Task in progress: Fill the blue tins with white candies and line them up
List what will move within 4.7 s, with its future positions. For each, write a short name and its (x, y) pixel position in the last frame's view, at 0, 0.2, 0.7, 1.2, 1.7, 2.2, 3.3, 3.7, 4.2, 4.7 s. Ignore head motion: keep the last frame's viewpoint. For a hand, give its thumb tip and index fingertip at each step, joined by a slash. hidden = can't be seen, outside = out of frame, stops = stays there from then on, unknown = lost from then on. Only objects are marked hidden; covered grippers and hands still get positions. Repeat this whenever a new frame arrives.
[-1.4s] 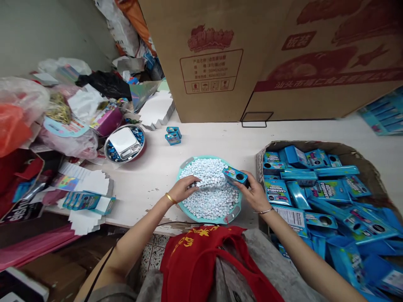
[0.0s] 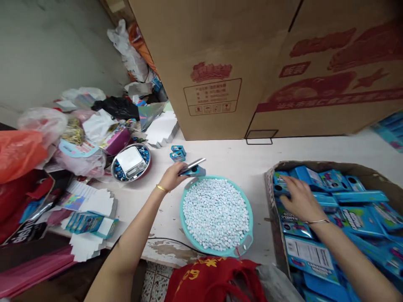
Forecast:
narrow metal scoop: (193, 165) (178, 160) (176, 155) (188, 236) (211, 207) (212, 214) (218, 208) (202, 208) (214, 212) (224, 212)
blue candy tin: (195, 172) (177, 164) (179, 160) stops
blue candy tin: hidden hidden (294, 184) (271, 290) outside (259, 223) (237, 214) (236, 210) (247, 210) (236, 214)
left hand: (190, 177)/(190, 170) (174, 167)/(175, 161) (175, 164)/(174, 158) (183, 241)/(187, 237) (212, 218)/(214, 214) (212, 218)/(212, 211) (202, 214)/(205, 211) (201, 213)/(204, 211) (205, 217)/(207, 210) (210, 217)/(212, 214)
right hand: (278, 194)/(274, 179) (279, 194)/(275, 186) (289, 184)/(304, 175) (272, 285)/(260, 262) outside/(262, 280) (261, 233)/(260, 220) (243, 223)/(239, 210) (239, 205)/(237, 203) (249, 215)/(249, 207) (235, 223)/(233, 207)

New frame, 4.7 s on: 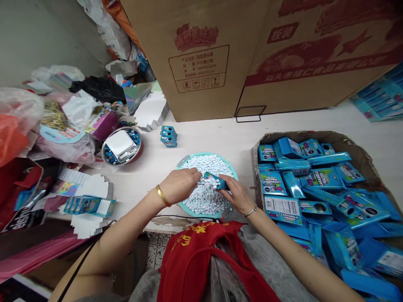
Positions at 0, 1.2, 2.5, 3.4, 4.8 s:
narrow metal scoop: (208, 179) (202, 184) (199, 188) (212, 183) (167, 146)
blue candy tin: (220, 182) (230, 177) (230, 176) (217, 184) (166, 150)
left hand: (196, 184)/(198, 182) (194, 191)/(195, 186) (198, 194)/(200, 191) (199, 185)/(200, 188) (163, 153)/(164, 148)
right hand: (220, 190)/(218, 176) (232, 183)/(233, 174) (232, 184)/(235, 174) (219, 193)/(218, 180) (267, 187)/(258, 173)

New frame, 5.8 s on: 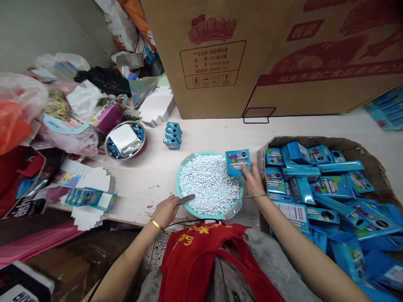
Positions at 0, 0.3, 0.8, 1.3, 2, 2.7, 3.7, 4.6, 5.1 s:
narrow metal scoop: (186, 200) (198, 189) (201, 186) (211, 182) (213, 183) (202, 182) (218, 182) (207, 186) (216, 182)
blue candy tin: hidden (219, 170) (238, 173) (228, 183) (225, 184) (237, 177) (227, 185) (241, 182) (227, 186)
left hand: (180, 205)/(183, 202) (199, 195)/(200, 191) (198, 191)/(199, 185) (201, 188)/(204, 184) (197, 184)/(200, 186) (200, 189)/(204, 184) (202, 182)/(203, 185) (199, 191)/(200, 186) (204, 182)/(205, 182)

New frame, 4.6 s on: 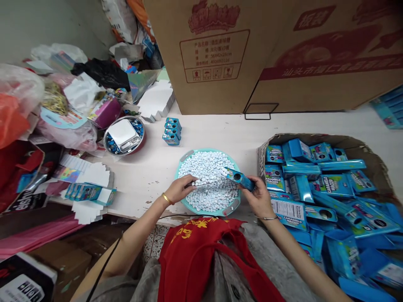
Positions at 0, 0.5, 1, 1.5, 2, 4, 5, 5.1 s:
narrow metal scoop: (205, 183) (214, 178) (188, 181) (206, 185) (212, 180) (169, 147) (204, 185) (206, 184)
blue candy tin: (239, 179) (225, 182) (233, 179) (240, 178) (226, 182) (169, 143) stops
blue candy tin: hidden hidden hidden hidden hidden (262, 231) (237, 186) (241, 182)
left hand: (197, 188)/(198, 182) (201, 179)/(203, 179) (182, 183)/(184, 182) (199, 190)/(201, 184) (201, 183)/(203, 182) (168, 154)/(166, 149) (199, 189)/(201, 183) (198, 188)/(200, 181)
right hand: (240, 187)/(244, 179) (231, 189)/(230, 180) (237, 187)/(239, 178) (240, 186)/(246, 178) (231, 190)/(231, 180) (271, 226)/(259, 207) (242, 181)/(244, 175) (242, 187)/(248, 177)

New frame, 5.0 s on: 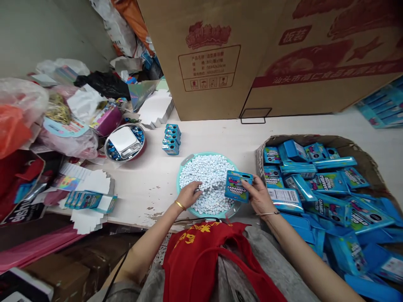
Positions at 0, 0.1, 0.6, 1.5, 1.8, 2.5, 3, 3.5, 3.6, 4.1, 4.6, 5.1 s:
narrow metal scoop: (206, 188) (208, 186) (216, 182) (205, 181) (206, 183) (220, 181) (193, 186) (208, 184) (208, 185) (220, 179) (191, 187) (207, 186)
blue candy tin: (239, 186) (242, 183) (225, 184) (241, 177) (241, 177) (226, 182) (237, 179) (243, 179) (241, 179) (226, 181) (241, 179) (242, 180)
left hand: (201, 192)/(203, 186) (200, 191)/(201, 184) (204, 186)/(207, 183) (202, 188)/(204, 186) (204, 189)/(205, 184) (205, 182)/(206, 183) (186, 189)/(188, 188) (202, 190)/(202, 185) (200, 189)/(201, 184) (207, 181)/(207, 183) (185, 189)/(187, 188) (201, 190)/(202, 185)
right hand: (243, 181)/(244, 176) (243, 187)/(248, 177) (228, 191)/(225, 180) (241, 184)/(246, 175) (241, 185)/(246, 177) (228, 190)/(227, 179) (237, 186)/(239, 176) (241, 185)/(246, 177) (240, 186)/(243, 177) (230, 189)/(227, 178) (241, 187)/(243, 177) (241, 187)/(244, 178)

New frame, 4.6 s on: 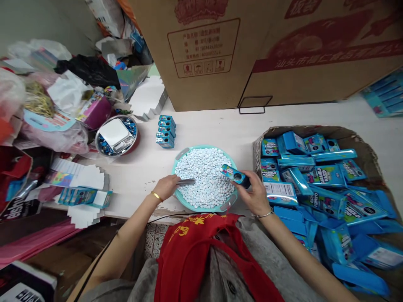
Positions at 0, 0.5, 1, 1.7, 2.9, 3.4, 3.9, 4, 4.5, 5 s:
narrow metal scoop: (186, 182) (202, 181) (210, 179) (224, 177) (170, 158) (198, 178) (198, 182) (199, 181) (212, 181) (185, 176)
blue candy tin: (236, 175) (237, 176) (218, 179) (218, 185) (162, 148) stops
blue candy tin: hidden hidden hidden hidden (257, 197) (219, 183) (236, 178) (233, 179) (218, 180) (229, 176)
left hand: (179, 185)/(181, 184) (195, 186)/(197, 181) (197, 181)/(198, 181) (215, 191)/(216, 178) (162, 164)/(164, 161) (199, 185)/(201, 182) (191, 187)/(194, 181) (190, 186)/(194, 179) (200, 183)/(202, 186) (179, 180)/(182, 180)
right hand: (236, 183)/(238, 173) (235, 184)/(239, 174) (222, 186)/(220, 176) (218, 191)/(218, 179) (272, 190)/(271, 180) (226, 170)/(219, 171) (236, 183)/(241, 175) (231, 187)/(236, 174) (217, 190)/(217, 175) (228, 185)/(233, 173)

